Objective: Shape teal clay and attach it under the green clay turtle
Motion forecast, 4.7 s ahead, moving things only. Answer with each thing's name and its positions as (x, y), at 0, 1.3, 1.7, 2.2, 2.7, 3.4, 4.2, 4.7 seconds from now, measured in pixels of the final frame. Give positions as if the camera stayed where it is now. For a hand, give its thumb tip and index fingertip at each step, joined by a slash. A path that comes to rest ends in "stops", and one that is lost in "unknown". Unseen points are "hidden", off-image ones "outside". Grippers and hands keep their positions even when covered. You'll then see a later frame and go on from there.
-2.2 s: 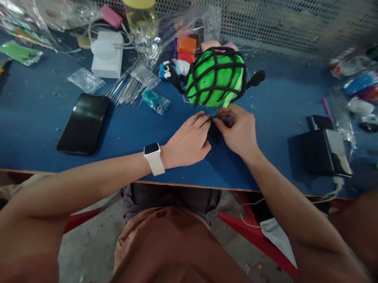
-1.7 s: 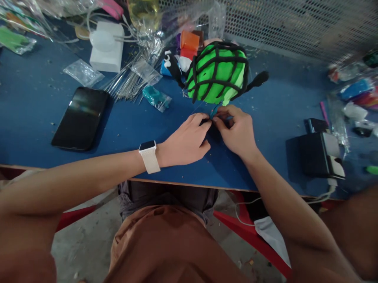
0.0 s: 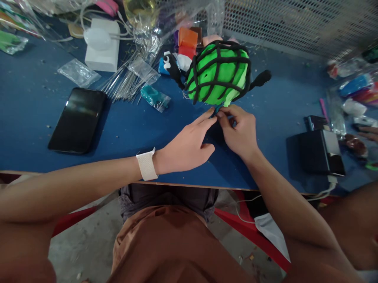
left hand: (204, 142)/(224, 118) (210, 150)/(222, 120) (206, 146)/(222, 124) (208, 146)/(222, 127) (211, 155)/(232, 124) (204, 149)/(224, 140) (204, 145)/(212, 125) (202, 145)/(209, 121)
right hand: (216, 113)/(213, 116) (214, 114)/(214, 115) (215, 109)/(214, 116) (218, 104)/(221, 122) (218, 104)/(216, 120) (217, 105)/(217, 121) (214, 120)/(213, 117) (209, 119)/(211, 117)

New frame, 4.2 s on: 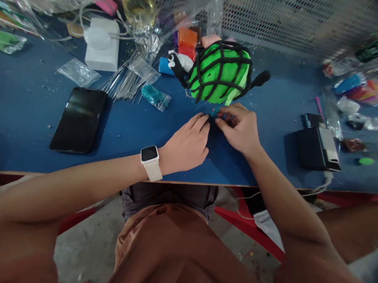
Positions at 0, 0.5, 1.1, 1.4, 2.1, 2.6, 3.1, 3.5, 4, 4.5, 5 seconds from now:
small piece of teal clay: (215, 115) (215, 112) (219, 108) (219, 110) (217, 112) (214, 115) (216, 111) (216, 112) stops
right hand: (214, 119)/(214, 116) (209, 117)/(211, 116) (211, 115)/(213, 112) (211, 115)/(214, 112) (210, 116)/(214, 113) (212, 118)/(213, 113) (208, 113)/(213, 113) (209, 115)/(214, 115) (212, 116)/(214, 114) stops

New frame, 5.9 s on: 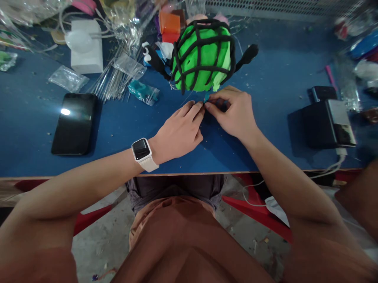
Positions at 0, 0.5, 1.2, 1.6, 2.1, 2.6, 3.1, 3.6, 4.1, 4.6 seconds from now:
small plastic bag of teal clay: (144, 92) (144, 92) (144, 92) (144, 92) (144, 92) (144, 106) (155, 111) (157, 113) (160, 117) (161, 120)
left hand: (198, 128)/(205, 109) (198, 128)/(210, 109) (199, 127)/(209, 108) (196, 126)/(200, 121) (127, 100)/(135, 82) (146, 107)/(153, 102) (159, 108)/(155, 106) (145, 109)/(163, 94) (146, 106)/(164, 93) (149, 111)/(165, 96)
right hand: (203, 105)/(205, 102) (200, 100)/(205, 99) (200, 101)/(206, 98) (209, 102)/(212, 100) (170, 145)/(176, 149) (162, 128)/(162, 128) (163, 119)/(154, 109) (163, 124)/(152, 112) (156, 129)/(152, 118) (152, 133)/(165, 131)

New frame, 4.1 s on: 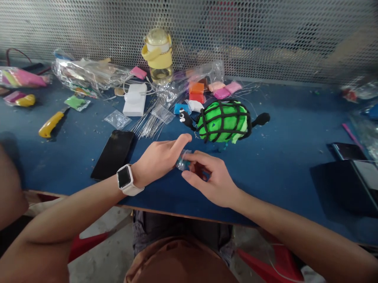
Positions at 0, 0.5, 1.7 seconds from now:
left hand: (173, 149)/(190, 142) (174, 151)/(190, 143) (181, 151)/(184, 153)
right hand: (181, 172)/(179, 162) (178, 176)/(188, 174) (186, 162)/(185, 164)

